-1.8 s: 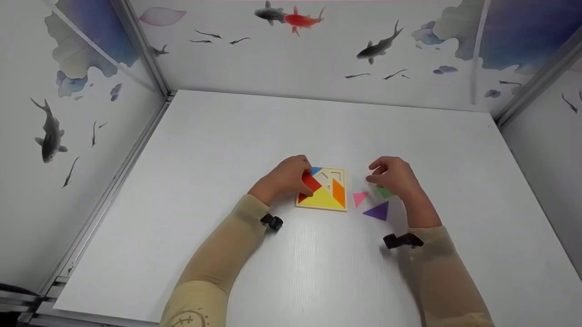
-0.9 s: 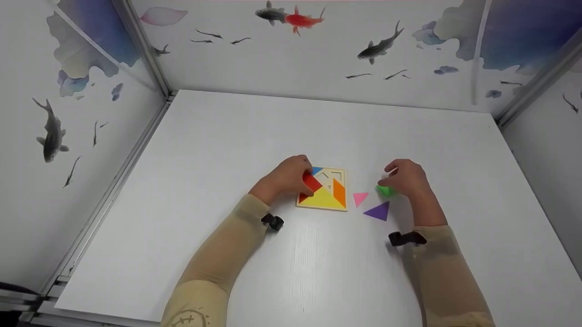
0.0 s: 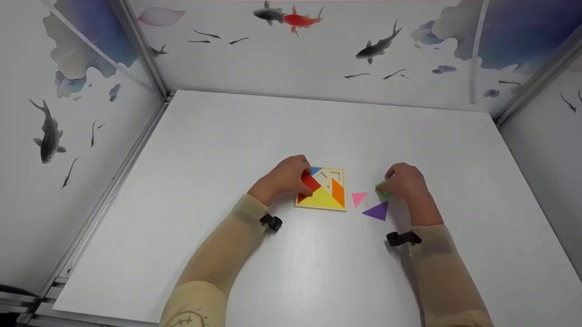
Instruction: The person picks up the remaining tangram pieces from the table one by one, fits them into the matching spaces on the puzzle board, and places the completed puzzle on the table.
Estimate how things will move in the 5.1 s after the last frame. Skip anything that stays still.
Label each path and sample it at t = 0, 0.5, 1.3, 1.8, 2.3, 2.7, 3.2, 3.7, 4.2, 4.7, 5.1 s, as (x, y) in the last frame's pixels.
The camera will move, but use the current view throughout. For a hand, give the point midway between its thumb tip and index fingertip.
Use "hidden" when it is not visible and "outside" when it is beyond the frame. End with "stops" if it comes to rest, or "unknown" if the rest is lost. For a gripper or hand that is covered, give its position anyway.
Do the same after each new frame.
green square tangram piece: (384, 190) (383, 188) (383, 189) (384, 187) (384, 187) (384, 187) (384, 189) (381, 185) (378, 181) (377, 178) (369, 175)
right hand: (385, 184) (385, 186) (385, 186) (385, 186) (385, 187) (386, 187) (387, 184) (384, 179) (382, 176) (382, 172) (376, 169)

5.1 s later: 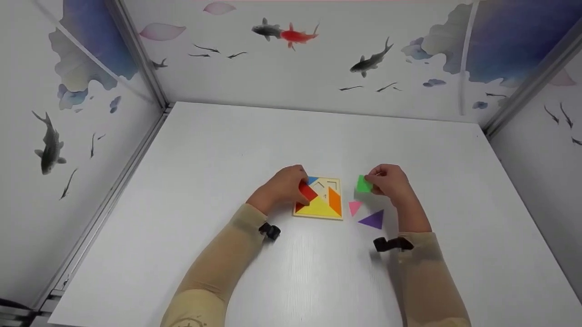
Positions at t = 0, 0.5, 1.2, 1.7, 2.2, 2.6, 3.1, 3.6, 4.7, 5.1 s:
green square tangram piece: (365, 184) (355, 178) (343, 173) (337, 175) (333, 176) (328, 178) (323, 181) (319, 184) stops
right hand: (371, 178) (362, 171) (352, 170) (345, 172) (342, 173) (337, 176) (332, 178) (328, 182) stops

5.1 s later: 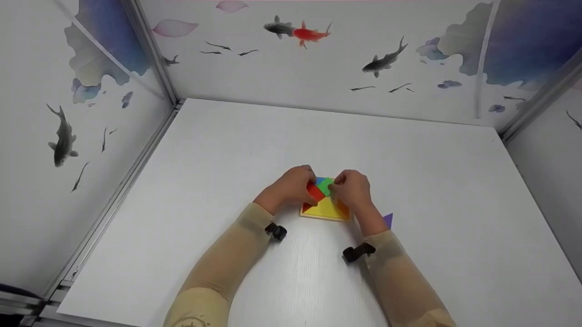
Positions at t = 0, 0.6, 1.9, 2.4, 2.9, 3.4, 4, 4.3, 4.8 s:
right hand: (336, 186) (336, 186) (336, 186) (337, 182) (347, 179) (350, 178) (360, 187) (360, 192) (368, 199)

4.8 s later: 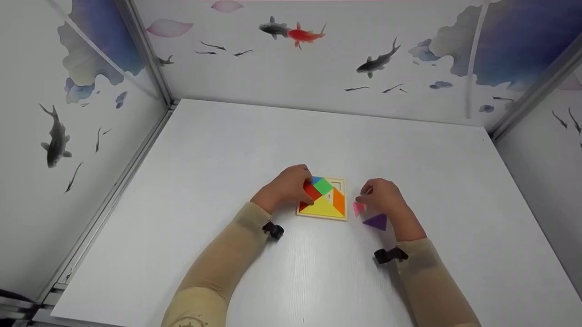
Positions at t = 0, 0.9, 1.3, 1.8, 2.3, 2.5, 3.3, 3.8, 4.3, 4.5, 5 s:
small pink triangle tangram piece: (358, 208) (358, 208) (357, 204) (359, 203) (360, 202) (362, 201) (362, 199) (362, 197) (363, 197) (362, 195) (362, 191)

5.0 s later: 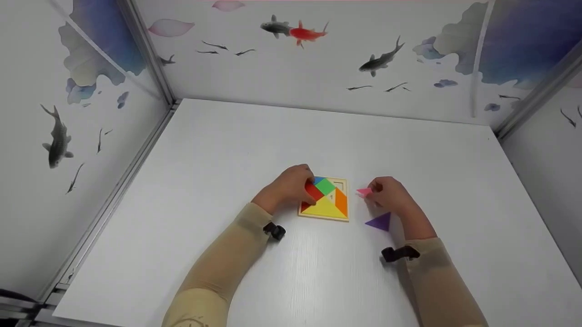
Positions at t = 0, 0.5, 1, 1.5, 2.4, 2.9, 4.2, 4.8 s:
small pink triangle tangram piece: (365, 192) (363, 186) (360, 184) (357, 184) (347, 190) (344, 193) (337, 196) (336, 197)
right hand: (370, 195) (368, 190) (366, 188) (362, 187) (357, 187) (350, 186) (344, 189) (341, 191)

